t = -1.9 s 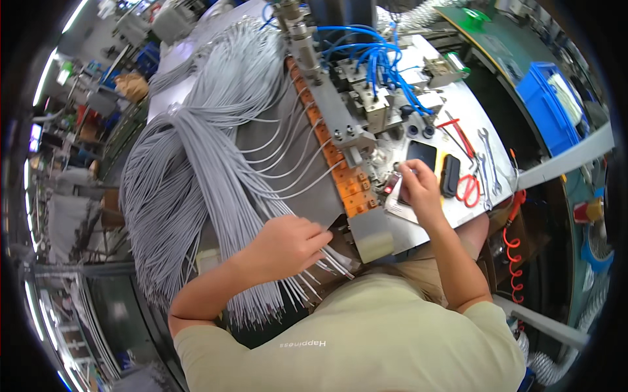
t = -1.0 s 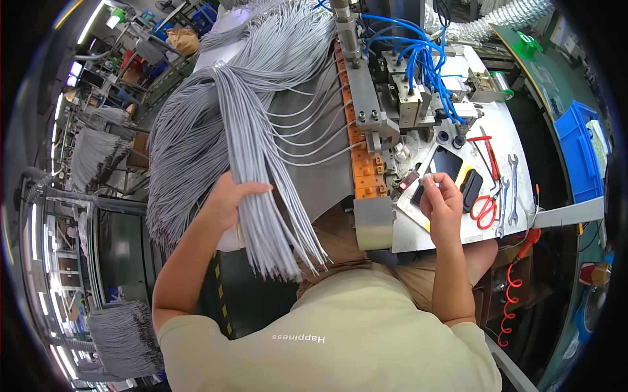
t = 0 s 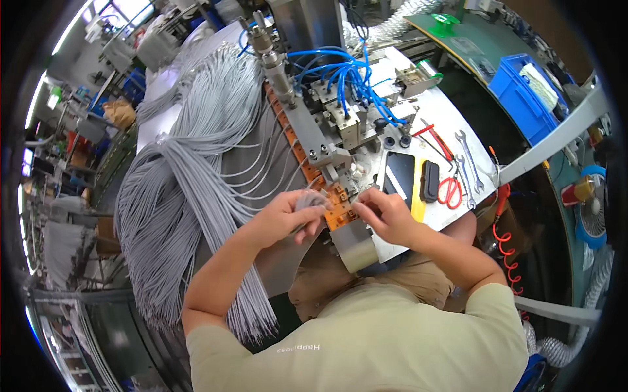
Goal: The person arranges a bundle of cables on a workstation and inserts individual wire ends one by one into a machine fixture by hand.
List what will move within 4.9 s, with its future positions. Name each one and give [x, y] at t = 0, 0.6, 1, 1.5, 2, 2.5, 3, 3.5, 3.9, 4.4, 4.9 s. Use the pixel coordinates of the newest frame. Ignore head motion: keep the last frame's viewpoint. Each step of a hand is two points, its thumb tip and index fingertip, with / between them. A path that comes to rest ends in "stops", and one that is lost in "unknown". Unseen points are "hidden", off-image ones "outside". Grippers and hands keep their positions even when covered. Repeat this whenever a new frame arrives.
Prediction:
single grey cable: hidden hidden hidden hidden [314, 213] [331, 199] [330, 199] [282, 189] stops
small white connector: [351, 203] [330, 199] [329, 202] [331, 205] hidden hidden hidden hidden hidden hidden hidden
small white connector: hidden hidden hidden hidden hidden hidden hidden [345, 216] [331, 203] stops
left hand: [321, 216]/[327, 209] [322, 215]/[322, 205] [318, 217]/[318, 206] [319, 218]/[319, 208] [312, 205]/[309, 197] [324, 221]/[326, 209] [322, 222]/[326, 211] [314, 213]/[318, 207] [316, 215]/[317, 205] [317, 213]/[319, 205] [320, 212]/[322, 204]
right hand: [357, 206]/[361, 205] [337, 211]/[337, 203] [331, 216]/[332, 207] [332, 221]/[332, 210] [341, 188]/[350, 187] [345, 185]/[351, 190] [346, 184]/[351, 189] [348, 219]/[352, 216] [333, 215]/[335, 209] [332, 213]/[332, 206] [329, 217]/[333, 211]

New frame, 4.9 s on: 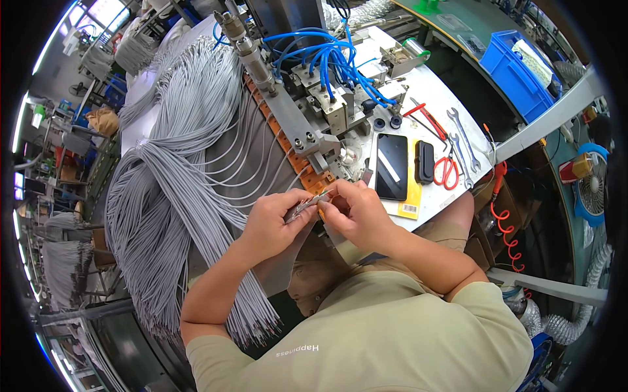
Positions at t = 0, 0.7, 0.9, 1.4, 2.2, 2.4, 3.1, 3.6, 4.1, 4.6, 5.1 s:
small bunch of grey cables: [237, 219] [248, 227] [293, 258] [293, 258] [293, 258] [293, 258] [293, 258] [293, 258] [290, 258] [290, 261] [293, 266]
single grey cable: hidden [288, 208] [296, 206] [279, 184] stops
single grey cable: hidden hidden [301, 233] [289, 208] [289, 209] [290, 209] [290, 208] [290, 211] [285, 202] [285, 203] [306, 194]
single grey cable: hidden hidden hidden hidden hidden hidden hidden hidden hidden [304, 262] [301, 226]
small white connector: hidden hidden hidden [349, 177] [321, 195] [321, 195] [323, 192] [320, 197] hidden hidden hidden
left hand: [312, 205]/[313, 197] [326, 250]/[328, 236] [319, 244]/[328, 229] [316, 215]/[325, 199] [308, 210]/[312, 200] [309, 210]/[313, 200] [307, 206]/[310, 199] [312, 218]/[315, 205] [318, 273]/[315, 264] [318, 271]/[318, 265] [322, 227]/[321, 220]
right hand: [322, 209]/[325, 202] [341, 173]/[348, 178] [338, 171]/[346, 175] [349, 180]/[356, 184] [324, 207]/[323, 199] [325, 205]/[325, 197] [324, 204]/[326, 196] [320, 204]/[328, 196] [337, 174]/[349, 180] [337, 171]/[345, 179] [337, 169]/[342, 179]

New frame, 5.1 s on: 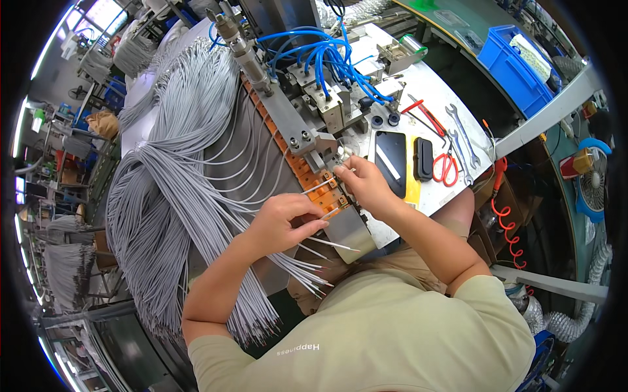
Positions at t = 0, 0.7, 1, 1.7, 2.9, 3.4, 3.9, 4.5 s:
single grey cable: [304, 193] [287, 180] stops
single grey cable: [299, 225] [291, 208] [289, 207] [291, 211] [305, 203] [310, 195] [296, 180] [296, 180]
single grey cable: hidden hidden hidden hidden [304, 254] [301, 219] [294, 210] [292, 209]
small white connector: [341, 152] [326, 192] [324, 196] [323, 197] hidden hidden hidden hidden
left hand: [320, 226]/[319, 219] [310, 209]/[317, 191] [311, 211]/[313, 198] [313, 211]/[314, 201] [321, 274]/[321, 263] [322, 222]/[328, 211] [314, 211]/[320, 197] [313, 210]/[316, 201]
right hand: [335, 168]/[340, 177] [328, 208]/[331, 199] [326, 207]/[327, 198] [324, 211]/[326, 201] [335, 171]/[343, 177] [337, 170]/[344, 174] [333, 207]/[335, 200] [327, 206]/[327, 199]

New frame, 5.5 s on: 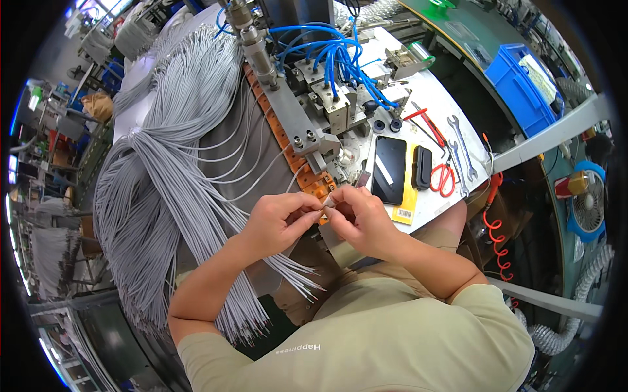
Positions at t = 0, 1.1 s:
single grey cable: [294, 214] [312, 193]
left hand: [312, 214]/[316, 206] [321, 247]/[320, 238]
right hand: [327, 215]/[329, 206] [335, 167]/[340, 174]

